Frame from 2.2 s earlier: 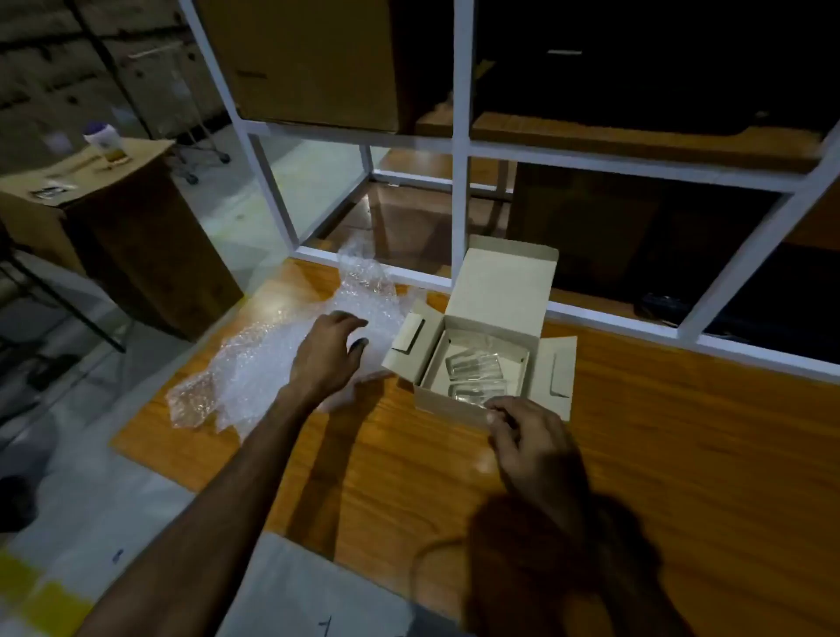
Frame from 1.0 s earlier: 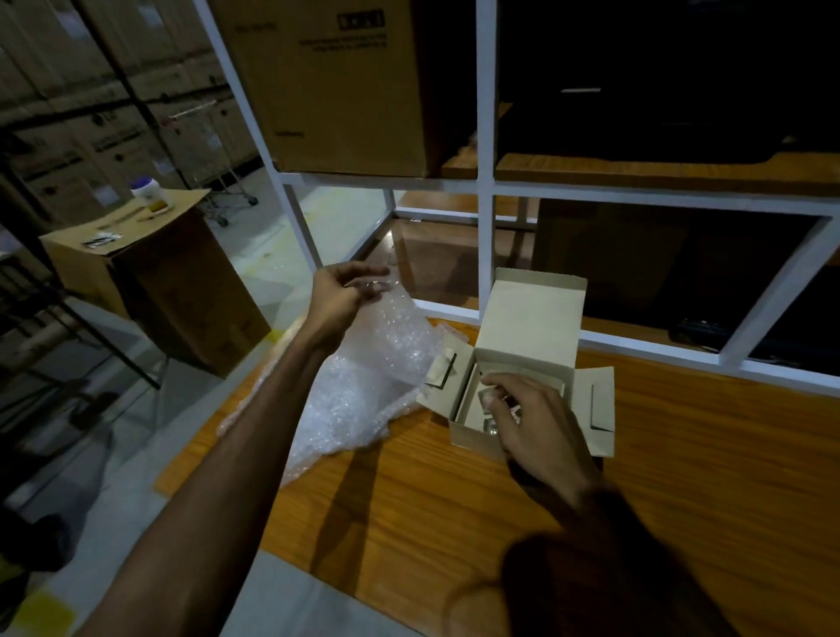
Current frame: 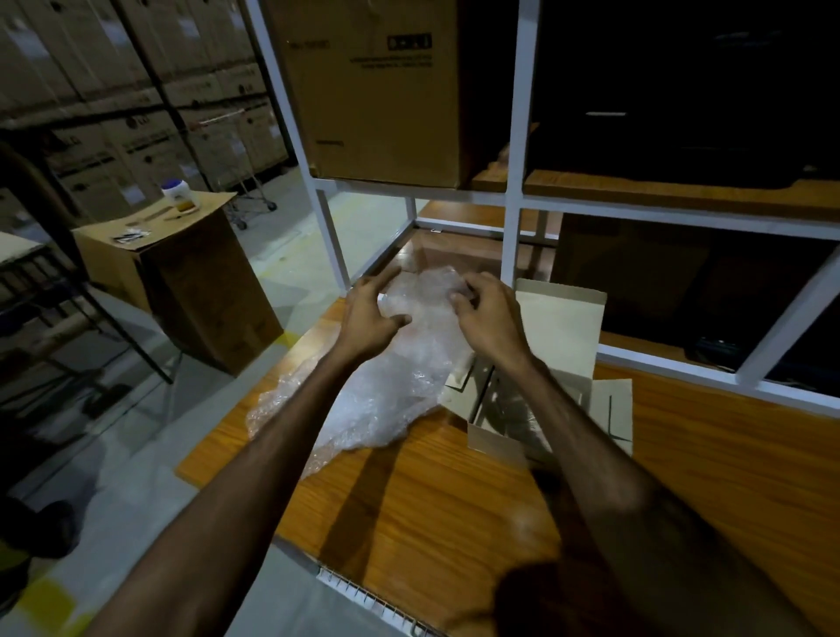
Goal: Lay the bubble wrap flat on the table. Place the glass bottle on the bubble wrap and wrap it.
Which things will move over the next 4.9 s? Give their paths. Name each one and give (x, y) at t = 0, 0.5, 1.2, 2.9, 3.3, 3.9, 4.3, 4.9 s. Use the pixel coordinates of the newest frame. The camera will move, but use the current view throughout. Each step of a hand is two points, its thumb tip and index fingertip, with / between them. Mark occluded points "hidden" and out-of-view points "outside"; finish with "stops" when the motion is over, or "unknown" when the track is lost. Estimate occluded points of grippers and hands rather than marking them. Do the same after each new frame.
bubble wrap sheet: (400, 335) (421, 307) (451, 304) (536, 600) (531, 580) (533, 584) (524, 586) (494, 561)
left hand: (411, 317)/(399, 267) (387, 284)/(392, 276) (405, 294)/(405, 272) (466, 581)/(443, 575) (507, 574)/(491, 510) (431, 530)/(409, 476) (413, 518)/(401, 495) (379, 533)/(370, 509)
right hand: (452, 292)/(449, 297) (508, 300)/(498, 287) (500, 392)/(538, 328) (589, 633)/(578, 596) (543, 575)/(565, 524) (652, 590)/(693, 550) (654, 554)/(673, 523) (562, 413)/(571, 427)

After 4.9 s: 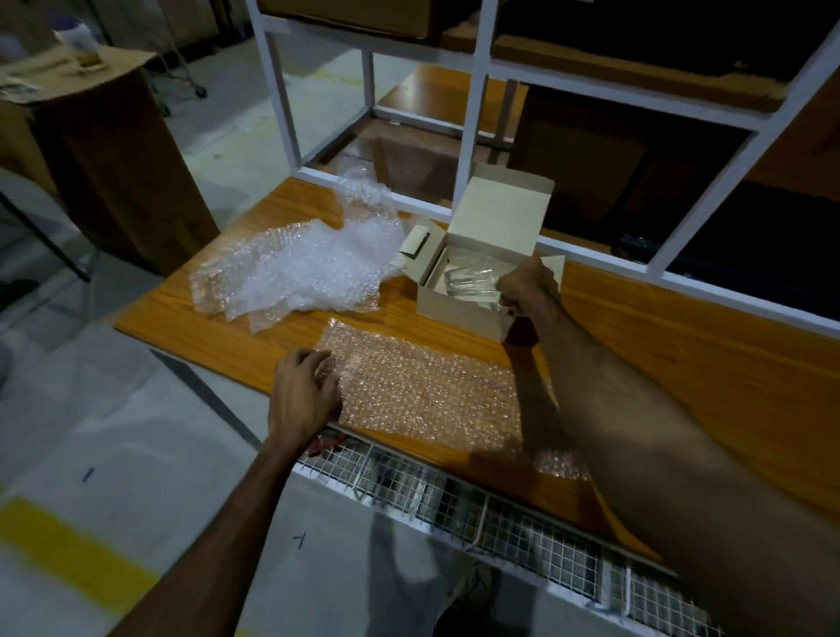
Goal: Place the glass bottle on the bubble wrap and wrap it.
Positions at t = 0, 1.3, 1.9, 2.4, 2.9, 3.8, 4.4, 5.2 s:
bubble wrap sheet: (433, 397) (419, 399) (427, 406) (443, 396) (464, 400) (478, 404) (501, 411) (491, 411)
small clear glass bottle: (472, 288) (409, 315) (362, 369) (354, 366) (352, 373) (359, 361) (393, 357) (422, 368)
left hand: (332, 373)/(324, 356) (325, 372)/(307, 341) (312, 373)/(313, 354) (316, 363)/(318, 358) (330, 358)/(337, 351) (379, 372)/(348, 361) (401, 396)/(391, 378) (423, 403)/(401, 378)
right hand: (503, 280)/(510, 289) (434, 302)/(423, 298) (377, 352)/(364, 349) (359, 339)/(356, 347) (362, 339)/(355, 342) (394, 355)/(386, 350) (435, 397)/(419, 381) (463, 434)/(452, 413)

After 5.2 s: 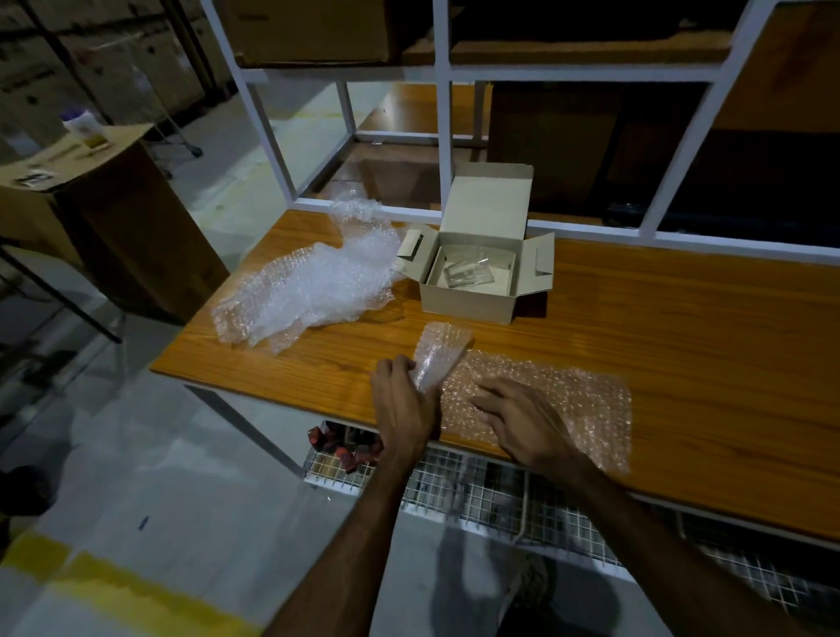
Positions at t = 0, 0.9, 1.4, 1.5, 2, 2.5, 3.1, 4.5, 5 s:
bubble wrap sheet: (505, 387) (518, 394) (529, 396) (529, 395) (544, 395) (542, 394) (541, 378) (526, 349) (514, 363)
small clear glass bottle: (434, 360) (458, 367) (482, 375) (482, 375) (506, 381) (510, 386) (510, 380) (507, 365) (508, 366)
left hand: (440, 391)/(415, 370) (464, 388)/(440, 363) (465, 387)/(464, 381) (472, 385)/(467, 378) (495, 416)/(486, 382) (507, 402)/(490, 373) (522, 372)/(522, 385) (520, 363)/(522, 367) (519, 368)/(524, 366)
right hand: (483, 414)/(469, 396) (525, 429)/(513, 409) (533, 437)/(522, 414) (533, 437)/(522, 414) (568, 431)/(566, 412) (567, 433)/(567, 415) (560, 404)/(541, 412) (518, 346)/(613, 313) (529, 332)/(523, 332)

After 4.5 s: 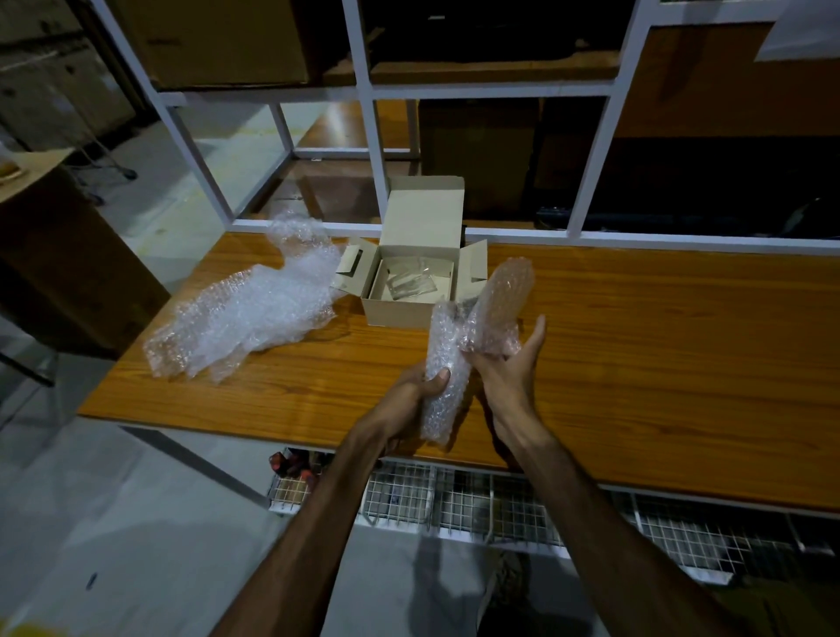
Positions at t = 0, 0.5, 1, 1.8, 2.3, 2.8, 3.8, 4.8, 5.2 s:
bubble wrap sheet: (462, 355) (451, 369) (436, 364) (423, 369) (419, 371) (419, 375) (425, 371) (425, 364) (435, 333)
small clear glass bottle: (446, 372) (446, 373) (433, 371) (422, 372) (419, 371) (419, 375) (425, 371) (425, 364) (435, 333)
left hand: (456, 369)/(461, 372) (455, 374)/(463, 371) (440, 367)/(453, 362) (423, 361)/(440, 354) (423, 364)/(433, 348) (432, 370)/(421, 321) (427, 366)/(425, 323) (431, 347)/(434, 317) (441, 331)/(410, 293)
right hand: (454, 352)/(540, 313) (461, 338)/(458, 338) (443, 350)/(446, 330) (426, 353)/(425, 319) (422, 355)/(425, 327) (435, 347)/(424, 328) (423, 350)/(418, 325) (428, 328)/(420, 320) (449, 298)/(447, 308)

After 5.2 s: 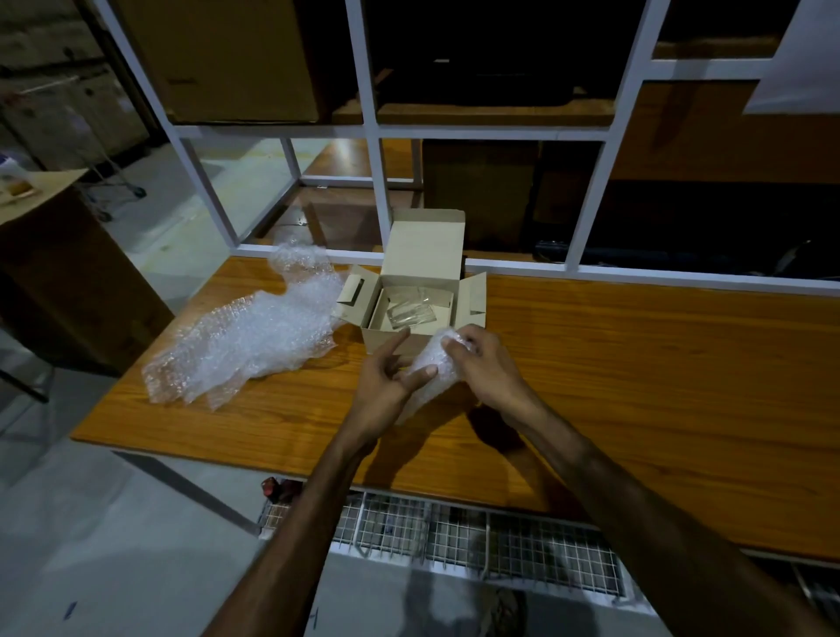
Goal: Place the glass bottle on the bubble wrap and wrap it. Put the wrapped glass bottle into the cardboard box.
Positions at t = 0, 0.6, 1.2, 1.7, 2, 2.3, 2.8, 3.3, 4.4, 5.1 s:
bubble wrap sheet: (433, 369) (441, 357) (439, 352) (435, 354) (433, 341) (423, 323) (413, 312) (412, 319) stops
small clear glass bottle: (433, 369) (441, 357) (439, 352) (435, 354) (433, 341) (423, 323) (413, 312) (412, 319) stops
left hand: (439, 368)/(409, 327) (410, 365)/(408, 362) (403, 372)/(401, 349) (401, 366)/(401, 346) (398, 350)/(401, 335) (403, 323)/(399, 314) (390, 314)/(387, 303) (383, 320)/(387, 315) (391, 323)/(384, 328) (362, 352)/(366, 342)
right hand: (447, 335)/(445, 344) (474, 332)/(464, 338) (471, 330)/(463, 335) (463, 329)/(457, 335) (457, 318)/(454, 325) (449, 309)/(441, 321) (426, 309)/(433, 316) (433, 324)/(435, 325) (441, 322)/(430, 316) (416, 350)/(405, 353)

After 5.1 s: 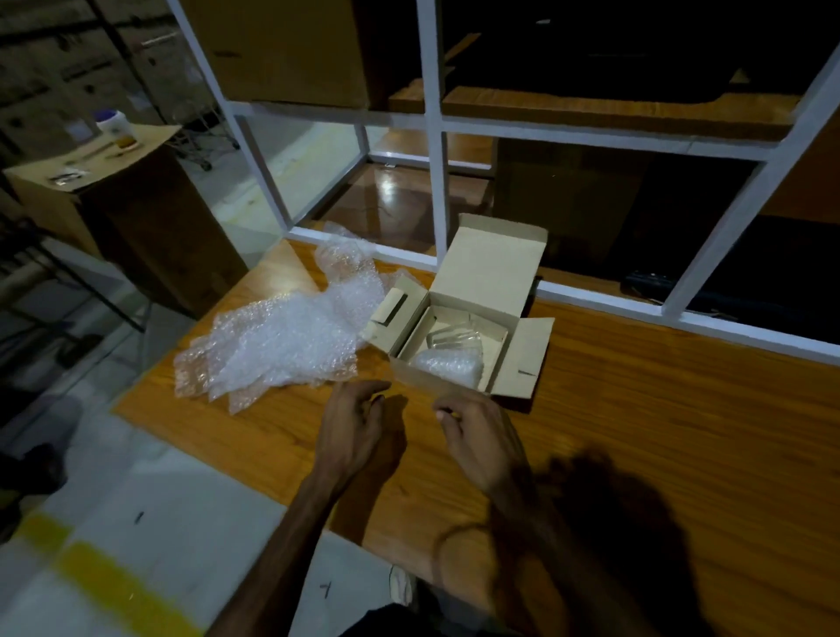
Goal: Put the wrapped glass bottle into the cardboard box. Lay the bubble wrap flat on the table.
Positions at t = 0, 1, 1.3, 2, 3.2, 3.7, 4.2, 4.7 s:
bubble wrap sheet: (283, 338) (271, 338) (292, 332) (366, 320) (491, 454) (503, 491) (499, 488) (494, 485)
left hand: (379, 397)/(388, 381) (295, 332)/(298, 334) (292, 316)/(292, 319) (351, 324)/(358, 270) (319, 484)/(341, 453) (449, 503)/(438, 480) (467, 483)/(447, 427) (403, 468)/(377, 419)
right hand: (441, 409)/(429, 408) (331, 396)/(332, 373) (298, 327)/(347, 306) (379, 307)/(387, 295) (652, 486)/(640, 475) (613, 510)/(610, 476) (545, 493)/(570, 450) (613, 508)/(643, 468)

